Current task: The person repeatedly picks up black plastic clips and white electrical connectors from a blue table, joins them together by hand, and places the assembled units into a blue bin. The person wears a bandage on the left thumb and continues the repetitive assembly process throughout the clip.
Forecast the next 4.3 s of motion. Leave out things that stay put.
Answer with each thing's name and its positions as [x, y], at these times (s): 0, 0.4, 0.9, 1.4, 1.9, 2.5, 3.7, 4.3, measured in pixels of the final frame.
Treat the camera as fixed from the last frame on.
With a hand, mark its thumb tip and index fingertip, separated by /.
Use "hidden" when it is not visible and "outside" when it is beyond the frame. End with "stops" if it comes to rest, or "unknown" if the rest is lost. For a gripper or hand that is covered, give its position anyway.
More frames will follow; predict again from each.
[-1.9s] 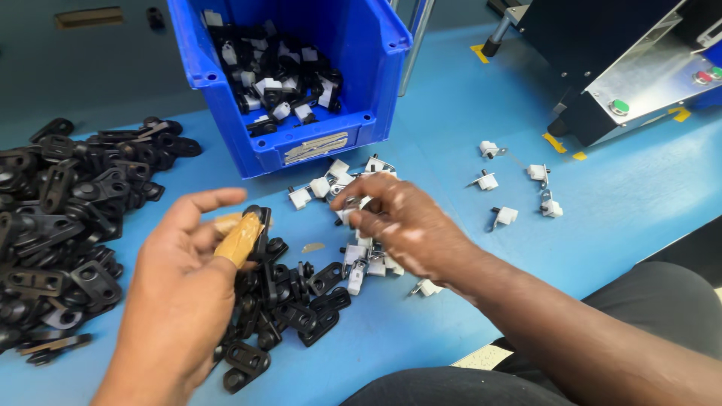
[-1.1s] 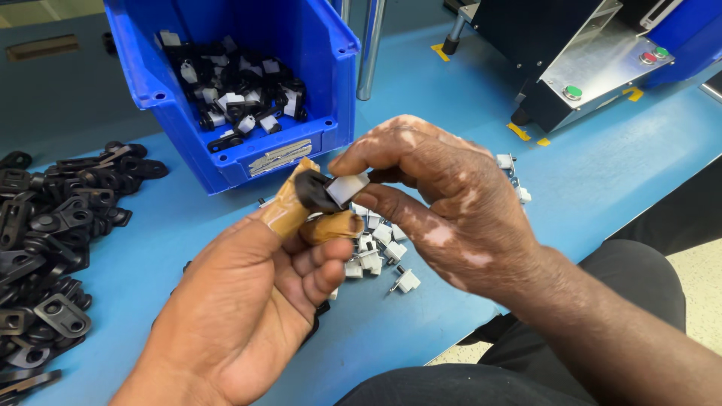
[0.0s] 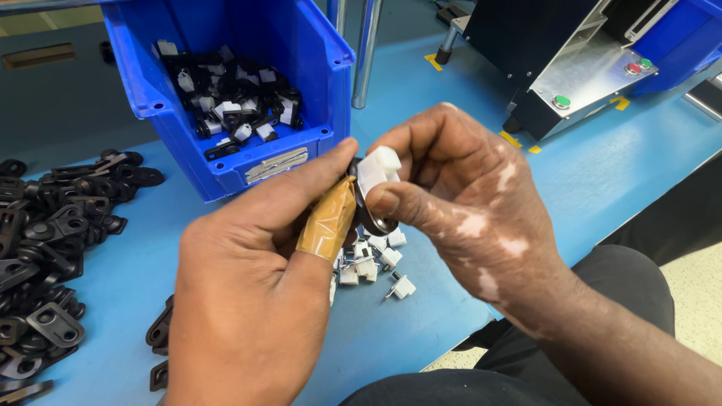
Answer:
black plastic clip: [365, 209] [350, 207] [352, 218] [375, 188] [410, 218] [293, 227] [400, 145] [362, 184]
white connector with metal tab: [378, 171] [384, 192] [376, 180] [406, 178] [450, 216] [385, 228] [409, 178] [376, 194]
left hand: [337, 219]/[349, 153] [330, 186]/[349, 165] [337, 167]/[346, 151] [366, 167]/[359, 146] [362, 189]/[356, 167] [239, 206]/[253, 161] [382, 123]/[368, 109] [312, 173]/[330, 161]
right hand: [380, 198]/[386, 157] [373, 230]/[403, 172] [386, 223]/[401, 165] [395, 217]/[429, 159] [429, 256]/[500, 182] [338, 285]/[352, 218] [378, 236]/[425, 143] [355, 242]/[384, 154]

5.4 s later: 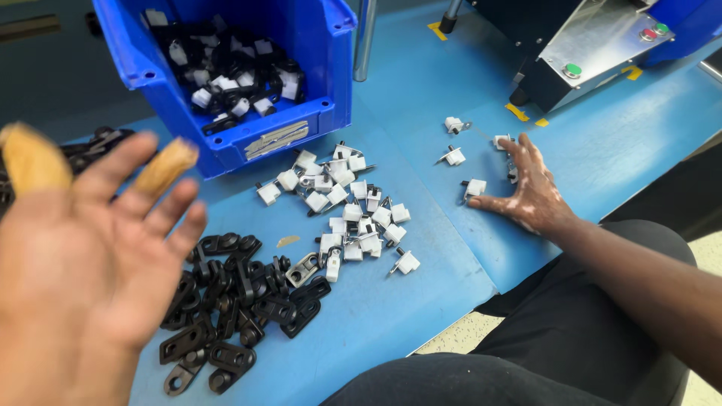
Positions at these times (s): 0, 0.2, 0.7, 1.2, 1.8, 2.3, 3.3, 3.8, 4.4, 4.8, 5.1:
handful of white connectors: [483, 158] [454, 146] [445, 169] [329, 227] [383, 211] hidden hidden hidden hidden hidden hidden
black plastic clip: hidden hidden hidden hidden [346, 249] [362, 258] [556, 262] [485, 269] [374, 222] [367, 148] [434, 122]
white connector with metal tab: hidden hidden hidden hidden [385, 210] [397, 193] [662, 251] [556, 249] [454, 171] [448, 145] [455, 90]
left hand: [36, 147]/[156, 151] [15, 258]/[98, 233] [105, 276]/[140, 261] [202, 260]/[189, 241] [323, 237]/[333, 218] [334, 249]/[349, 234] [534, 245]/[548, 241] [455, 263]/[468, 241] [355, 236]/[378, 200] [359, 169]/[386, 164] [409, 106]/[428, 95]
right hand: [469, 207]/[503, 138] [440, 176]/[454, 117] [419, 167]/[440, 163] [310, 234]/[322, 217] [357, 232]/[361, 209] [385, 212]/[387, 190] [671, 261]/[652, 231] [560, 261]/[548, 234] [464, 193]/[455, 164] [456, 153]/[448, 119] [462, 102]/[453, 74]

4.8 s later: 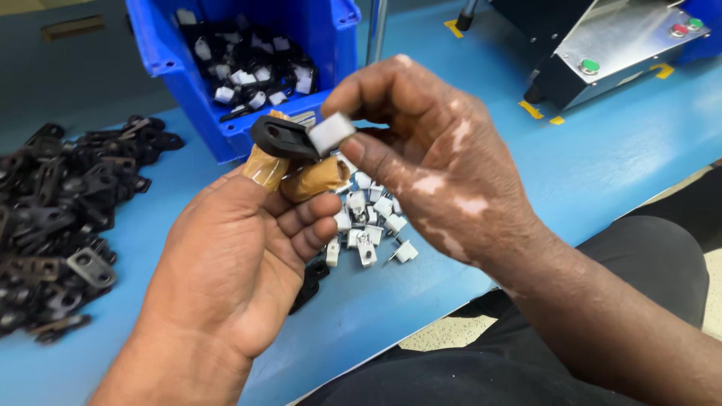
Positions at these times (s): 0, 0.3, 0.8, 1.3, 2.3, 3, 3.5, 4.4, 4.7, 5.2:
black plastic clip: [284, 139] [346, 112] [323, 84] [322, 130] [326, 109] [255, 135] [219, 101] [245, 170] hidden hidden
white connector with metal tab: [331, 133] [357, 78] [340, 74] [341, 99] [341, 105] [301, 137] [268, 119] [259, 189] hidden hidden
left hand: [274, 160]/[310, 156] [314, 95]/[341, 84] [316, 107]/[318, 73] [298, 97]/[322, 92] [287, 106]/[286, 99] [205, 91]/[205, 77] [174, 107]/[166, 90] [195, 162]/[246, 154] [248, 244]/[264, 234] [191, 210]/[204, 193]
right hand: [336, 142]/[332, 106] [366, 90]/[356, 61] [333, 99]/[344, 64] [330, 127]/[363, 75] [319, 137]/[381, 86] [245, 140]/[272, 109] [232, 133]/[261, 101] [208, 244]/[267, 171] [304, 267]/[316, 233] [256, 189]/[234, 178]

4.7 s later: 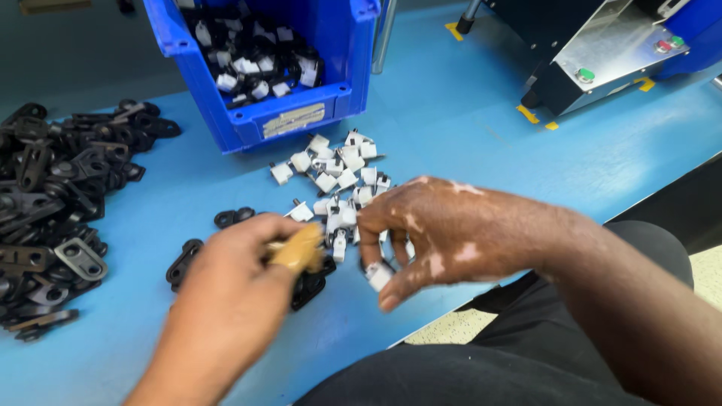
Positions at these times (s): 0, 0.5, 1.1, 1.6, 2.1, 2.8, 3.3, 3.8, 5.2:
black plastic clip: hidden [201, 192] [278, 157] [345, 189] [378, 183] [374, 134] hidden hidden [352, 158]
white connector with metal tab: hidden hidden [319, 132] [340, 141] [406, 128] [450, 126] [475, 86] [433, 107] [368, 159]
left hand: [299, 237]/[310, 227] [220, 200]/[232, 183] [255, 161]/[291, 166] [315, 178]/[311, 138] [352, 140]/[369, 115] [347, 129]/[341, 108] [382, 62]/[372, 22] [371, 75]/[340, 38] [312, 141]/[339, 155]
right hand: [362, 263]/[370, 227] [288, 181]/[263, 168] [319, 149]/[313, 119] [339, 167]/[318, 124] [384, 183]/[418, 99] [414, 164]/[466, 117] [418, 87]/[448, 70] [381, 94]/[409, 71] [344, 209]/[364, 133]

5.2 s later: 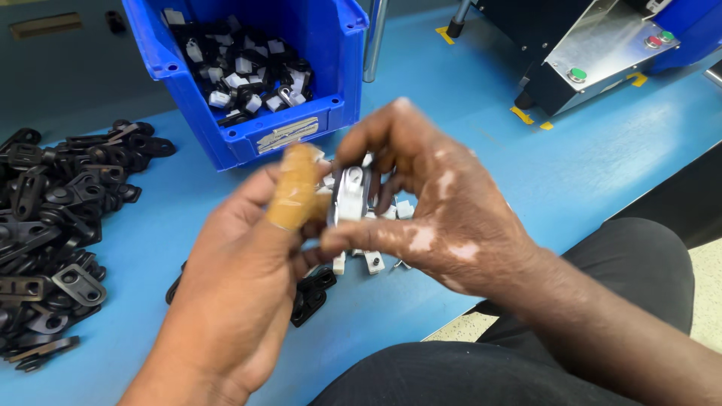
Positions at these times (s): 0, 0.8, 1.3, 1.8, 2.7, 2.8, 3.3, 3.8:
black plastic clip: hidden [251, 211] [297, 205] [289, 182] [301, 172] [308, 166] [299, 224] [272, 178]
white connector with metal tab: hidden hidden [300, 172] [317, 179] [319, 152] [330, 147] [320, 174] [321, 142]
left hand: [295, 178]/[325, 187] [241, 224]/[246, 196] [276, 204]/[299, 193] [269, 189]/[303, 190] [266, 178]/[280, 160] [262, 167]/[286, 149] [271, 182]/[273, 160] [246, 133]/[264, 132]
right hand: [329, 251]/[348, 168] [318, 202]/[290, 185] [299, 195]/[303, 171] [316, 188]/[306, 158] [313, 187]/[320, 124] [319, 186]/[333, 120] [312, 222]/[337, 155] [296, 187]/[341, 107]

